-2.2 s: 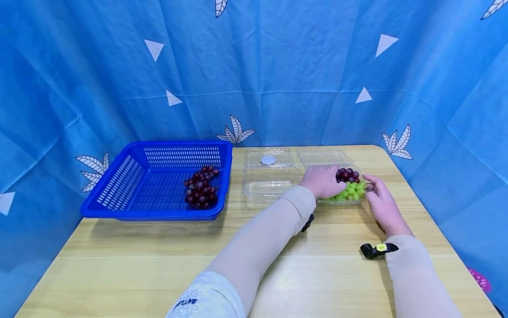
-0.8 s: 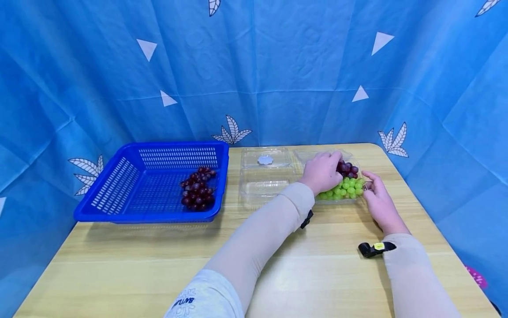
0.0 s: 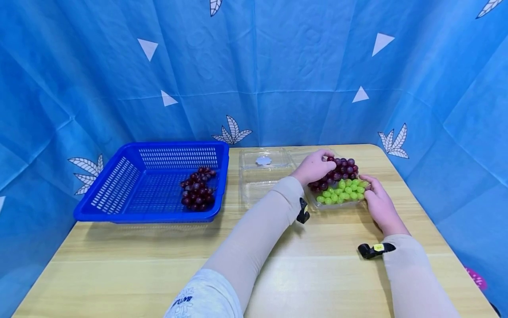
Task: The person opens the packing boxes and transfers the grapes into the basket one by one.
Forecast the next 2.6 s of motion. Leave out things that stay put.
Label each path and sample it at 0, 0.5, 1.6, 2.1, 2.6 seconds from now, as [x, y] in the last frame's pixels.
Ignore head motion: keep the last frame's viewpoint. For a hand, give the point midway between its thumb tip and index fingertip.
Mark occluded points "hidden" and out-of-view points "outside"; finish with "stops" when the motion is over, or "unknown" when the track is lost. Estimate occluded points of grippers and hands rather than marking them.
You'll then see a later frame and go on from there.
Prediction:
large dark red grape bunch: [335, 174] [339, 175] [336, 162] [325, 150] [293, 138]
left hand: [333, 161] [343, 179] [333, 146] [319, 126] [291, 112]

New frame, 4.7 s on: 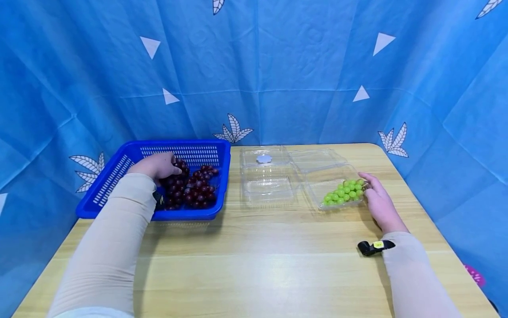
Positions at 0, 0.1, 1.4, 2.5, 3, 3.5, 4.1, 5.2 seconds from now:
green grape bunch: [345, 192] [345, 192] [345, 192] [345, 192] [349, 194] [348, 194] [338, 164] [142, 137]
left hand: [174, 168] [175, 168] [187, 154] [311, 174] [350, 189] [345, 196] [334, 165] [133, 131]

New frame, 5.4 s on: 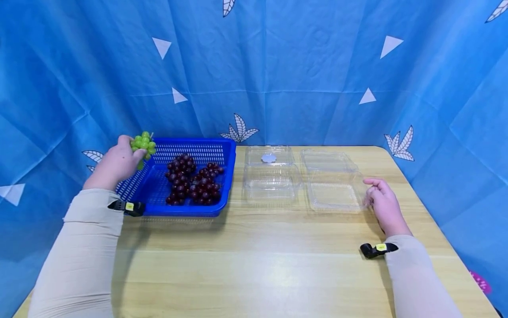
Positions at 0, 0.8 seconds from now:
green grape bunch: [142, 148] [148, 181]
left hand: [132, 142] [142, 175]

